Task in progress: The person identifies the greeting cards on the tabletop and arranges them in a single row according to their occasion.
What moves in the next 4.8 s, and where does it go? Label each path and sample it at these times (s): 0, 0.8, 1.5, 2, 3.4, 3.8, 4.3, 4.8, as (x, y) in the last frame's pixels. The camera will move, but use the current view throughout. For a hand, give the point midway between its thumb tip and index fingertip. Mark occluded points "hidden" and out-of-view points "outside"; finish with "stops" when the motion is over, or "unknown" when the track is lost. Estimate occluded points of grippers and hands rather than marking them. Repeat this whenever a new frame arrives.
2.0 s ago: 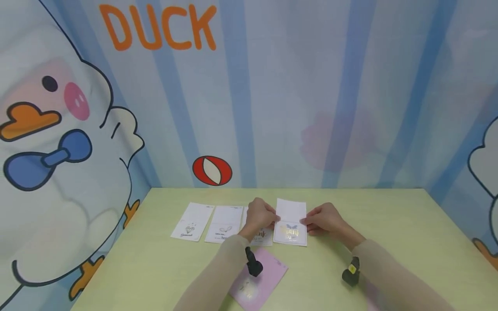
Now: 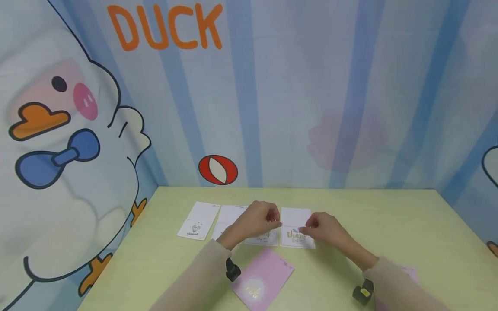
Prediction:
pink Smile More card: (262, 280) (263, 281) (268, 282) (268, 284) (297, 247) (310, 227) (326, 218) (333, 222)
left hand: (277, 220) (268, 261) (270, 263) (268, 265) (278, 230) (289, 217) (306, 209) (312, 212)
right hand: (299, 225) (283, 251) (277, 268) (277, 269) (307, 229) (319, 217) (332, 210) (338, 215)

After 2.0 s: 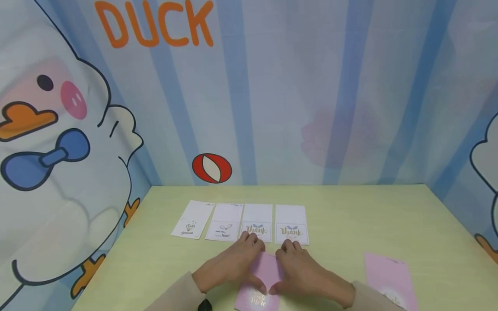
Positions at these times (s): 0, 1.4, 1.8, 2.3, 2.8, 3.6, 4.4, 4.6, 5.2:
pink Smile More card: (261, 281) (291, 244) (303, 224) (319, 214) (326, 218) (327, 224) stops
left hand: (263, 262) (272, 227) (283, 214) (300, 206) (306, 209) (302, 210) (312, 212) (331, 215) (362, 242)
right hand: (272, 266) (301, 226) (312, 213) (326, 206) (332, 211) (332, 216) (334, 215) (340, 214) (367, 229)

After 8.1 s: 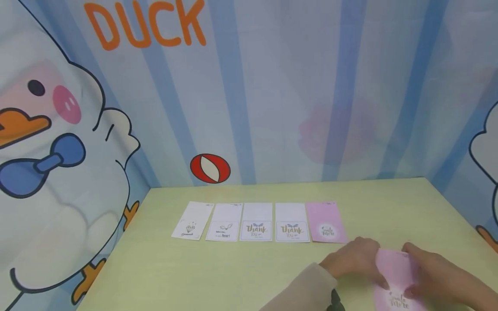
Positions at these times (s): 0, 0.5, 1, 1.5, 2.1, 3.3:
pink Smile More card: (397, 282) (395, 274) (386, 249) (375, 225) (364, 217) (363, 222)

